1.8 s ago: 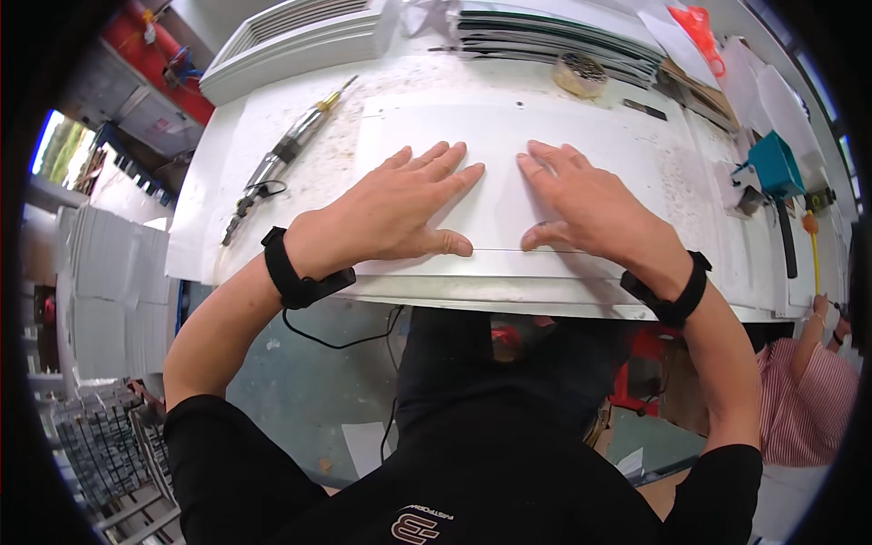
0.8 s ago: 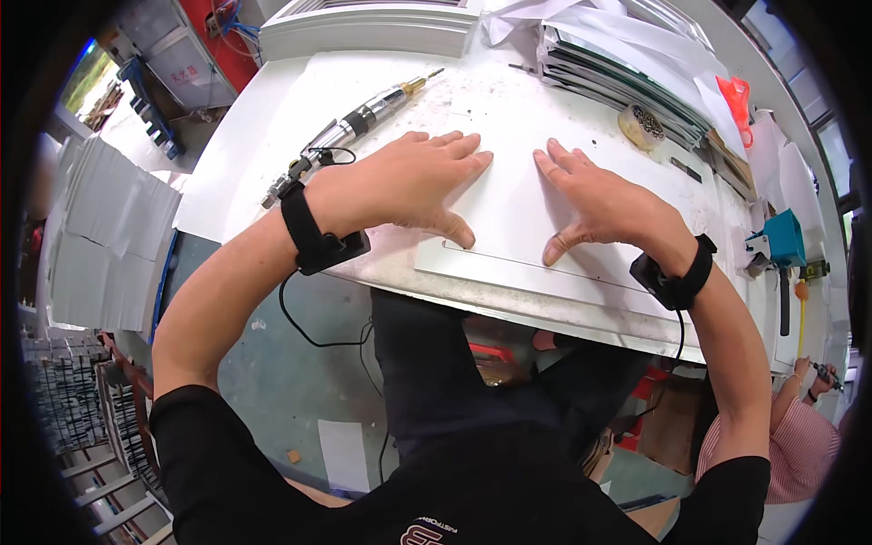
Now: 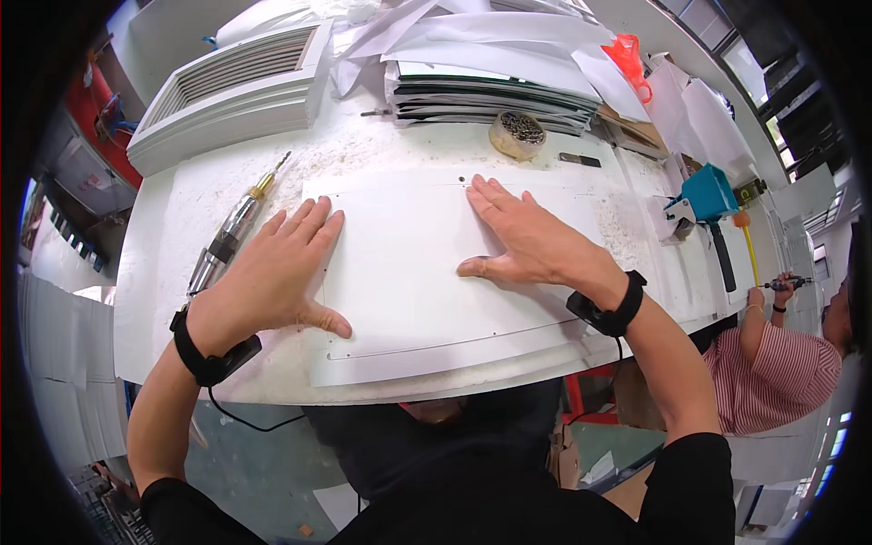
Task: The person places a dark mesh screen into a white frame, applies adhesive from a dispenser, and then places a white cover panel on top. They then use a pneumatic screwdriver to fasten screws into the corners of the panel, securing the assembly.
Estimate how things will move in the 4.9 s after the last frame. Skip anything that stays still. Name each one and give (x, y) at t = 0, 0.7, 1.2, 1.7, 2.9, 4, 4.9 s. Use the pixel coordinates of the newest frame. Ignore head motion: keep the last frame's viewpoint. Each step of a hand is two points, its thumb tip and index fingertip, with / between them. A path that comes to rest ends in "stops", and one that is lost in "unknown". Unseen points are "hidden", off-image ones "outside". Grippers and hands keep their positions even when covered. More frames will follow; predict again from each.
silver pneumatic screwdriver: (229, 234) (229, 234) (229, 234) (229, 234) (232, 219) (705, 139) (691, 163)
left hand: (344, 348)/(328, 214) (333, 344)/(322, 216) (343, 357)/(316, 256) (349, 347)/(323, 260) (138, 390)/(125, 376) (414, 110)/(418, 94) (507, 138)/(511, 123)
right hand: (463, 275)/(480, 191) (574, 317)/(588, 230) (585, 327)/(592, 233) (438, 350)/(401, 242) (238, 231)/(187, 212) (718, 92)/(693, 83) (684, 138)/(665, 134)

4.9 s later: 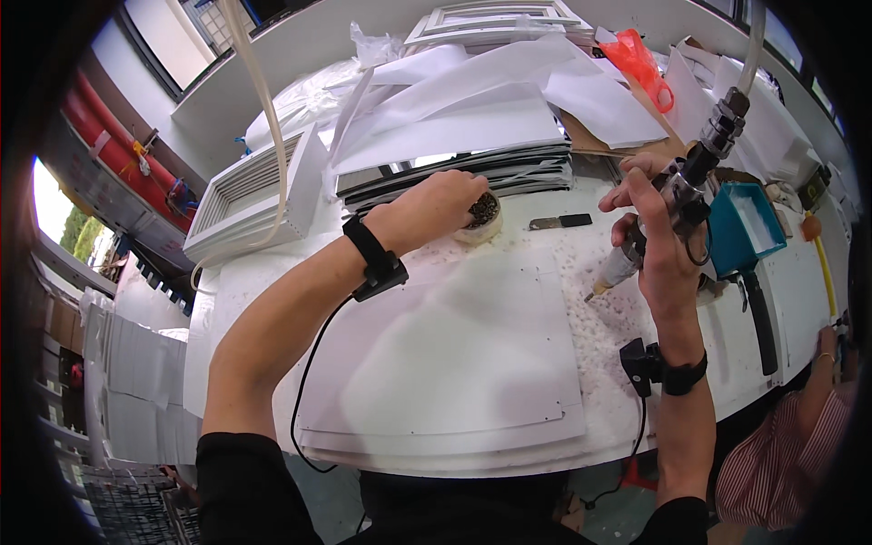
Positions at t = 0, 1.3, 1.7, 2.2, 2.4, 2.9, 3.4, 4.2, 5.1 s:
silver pneumatic screwdriver: (670, 202) (651, 219) (648, 216) (646, 365) (577, 414) (553, 409) (551, 410) (570, 415) (598, 438)
handful of small screws: (482, 202) (442, 317) (427, 324) stops
small metal screw: hidden hidden (419, 306) (467, 399) (491, 407) (496, 402) (499, 400) (525, 400) (550, 408)
left hand: (470, 216)/(474, 197) (439, 318)/(445, 310) (401, 320)/(409, 309) (450, 416)/(468, 405) (470, 427)/(479, 414) (473, 421)/(482, 409) (472, 419)/(483, 406) (495, 420)/(503, 409) (525, 424)/(548, 406)
right hand: (639, 170)/(625, 168) (630, 176)/(615, 166) (622, 193)/(612, 175) (745, 281)/(692, 228) (681, 338)/(620, 298) (650, 338)/(581, 293) (648, 353)/(584, 302) (635, 324)/(570, 245) (607, 398)/(584, 316)

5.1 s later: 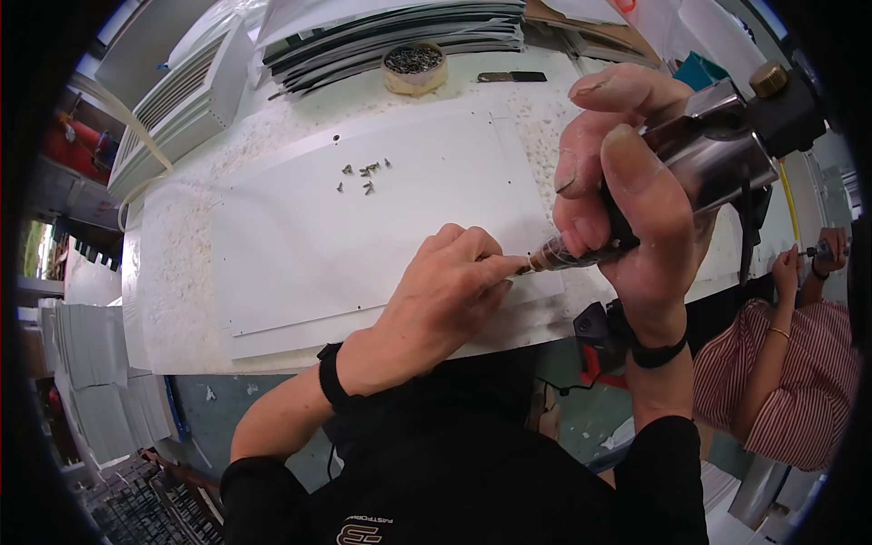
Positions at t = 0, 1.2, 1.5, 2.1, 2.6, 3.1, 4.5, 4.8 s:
silver pneumatic screwdriver: (661, 184) (638, 199) (635, 203) (677, 260) (667, 183) (608, 86) (586, 88) (567, 80)
small metal screw: hidden hidden hidden (352, 173) (351, 164) (387, 195) (394, 168) (378, 167)
left hand: (493, 290)/(519, 263) (484, 314)/(506, 274) (481, 312)/(507, 269) (343, 180)/(351, 170) (345, 172)/(340, 168) (373, 200)/(373, 195) (384, 170)/(394, 145) (355, 162)/(361, 137)
right hand: (655, 123)/(587, 51) (544, 186)/(563, 191) (543, 197)/(546, 207) (692, 231)/(668, 197) (714, 117)/(674, 109) (684, 2)/outside (664, 18)/(608, 5) (703, 5)/outside

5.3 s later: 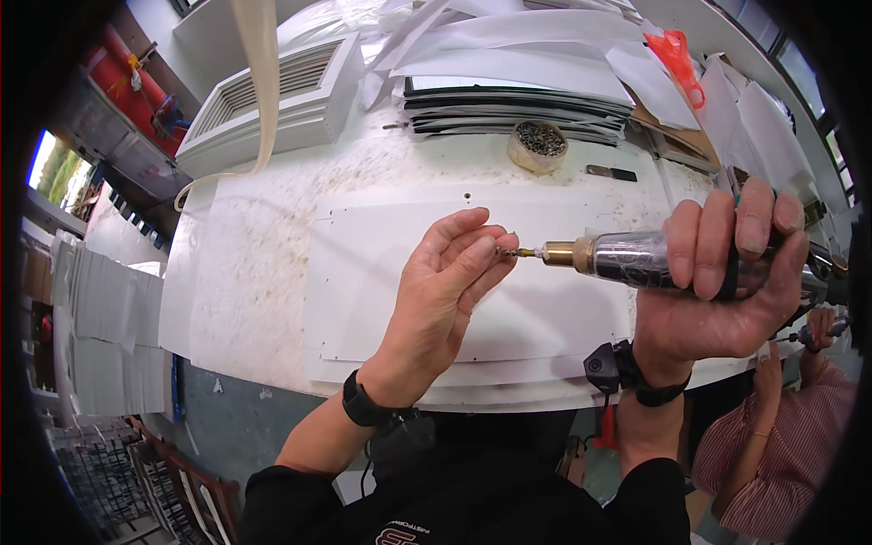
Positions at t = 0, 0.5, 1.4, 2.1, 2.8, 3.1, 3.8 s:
silver pneumatic screwdriver: (688, 263) (689, 260) (708, 169) (675, 139) (661, 138) (656, 133) (649, 134)
small metal screw: (505, 252) (507, 249) (560, 222) (587, 202) (602, 198) stops
left hand: (486, 237)/(484, 217) (484, 237)/(485, 220) (539, 237)/(563, 207) (558, 212)/(585, 192) (560, 235)/(571, 210) stops
right hand: (803, 248)/(778, 218) (805, 246)/(779, 226) (745, 99)/(703, 103) (661, 80)/(653, 110) (643, 79)/(631, 105) (630, 78)/(620, 103) (621, 92)/(610, 108)

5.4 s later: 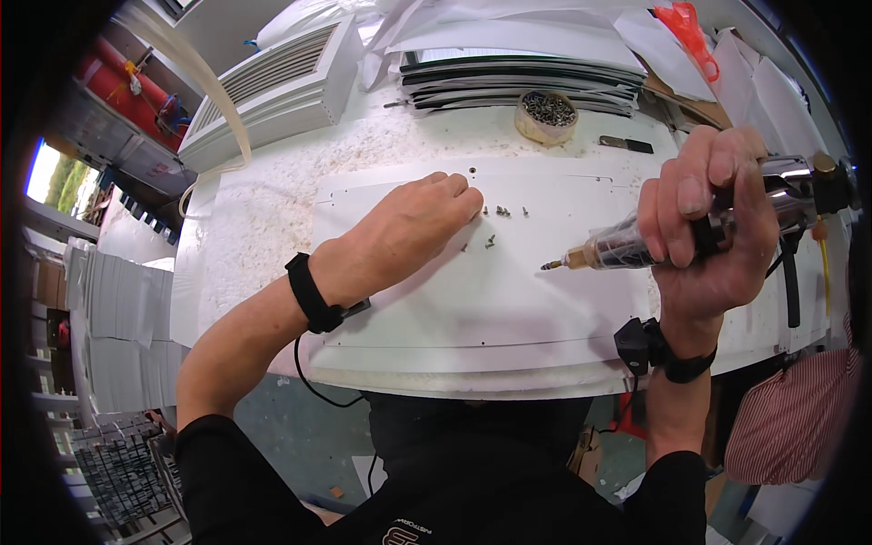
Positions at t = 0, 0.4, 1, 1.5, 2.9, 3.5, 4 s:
silver pneumatic screwdriver: (695, 225) (690, 223) (652, 244) (423, 320) (259, 326) (215, 352) (214, 356)
small metal screw: (481, 210) (475, 213) (467, 210) (392, 329) (352, 337) (293, 364) (294, 365)
left hand: (457, 217)/(462, 210) (455, 217)/(460, 210) (440, 229)/(438, 215) (350, 347)/(346, 331) (342, 340)/(332, 327) (344, 355)/(332, 332) (354, 360)/(345, 337)
right hand: (759, 169)/(719, 175) (755, 169)/(715, 175) (755, 166)/(706, 166) (559, 140)/(428, 219) (201, 247)/(219, 269) (168, 304)/(188, 313) (169, 313)/(191, 319)

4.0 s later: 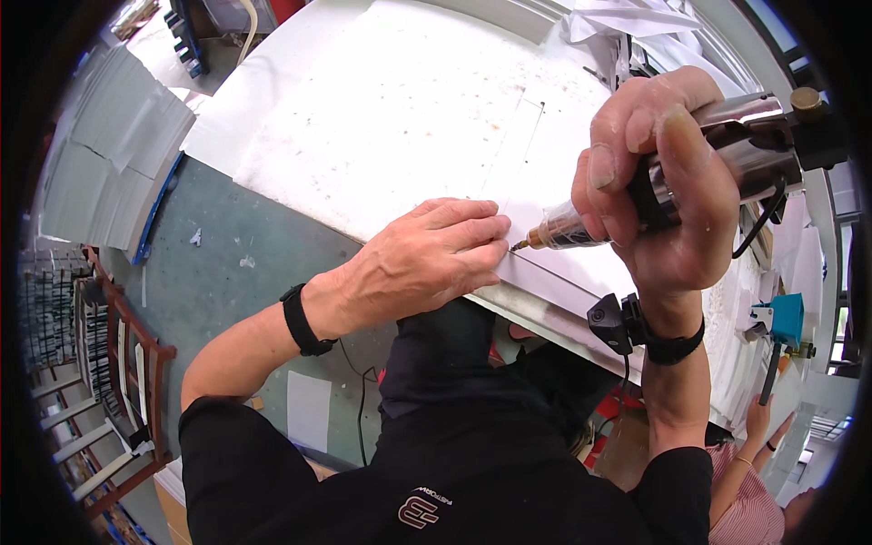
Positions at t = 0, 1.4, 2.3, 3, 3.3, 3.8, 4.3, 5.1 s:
silver pneumatic screwdriver: (657, 193) (744, 238) (774, 295) (778, 313) (775, 321) (782, 318) (782, 310) (788, 232)
small metal screw: (512, 249) hidden (561, 258) (561, 258) (561, 258) hidden hidden hidden
small metal screw: (637, 226) (637, 226) (637, 226) (637, 226) (637, 226) (628, 229) (632, 236) (611, 227)
left hand: (482, 273)/(503, 243) (609, 286)/(589, 256) (682, 326)/(666, 307) (688, 328)/(674, 326) (673, 337)/(671, 332) (616, 226)/(630, 224) (625, 233)/(628, 228) (606, 235)/(604, 206)
right hand: (717, 115)/(658, 123) (794, 195)/(776, 178) (802, 277)/(792, 268) (807, 298)/(790, 296) (803, 306)/(787, 302) (814, 303)/(800, 297) (819, 297)/(801, 283) (844, 216)/(828, 218)

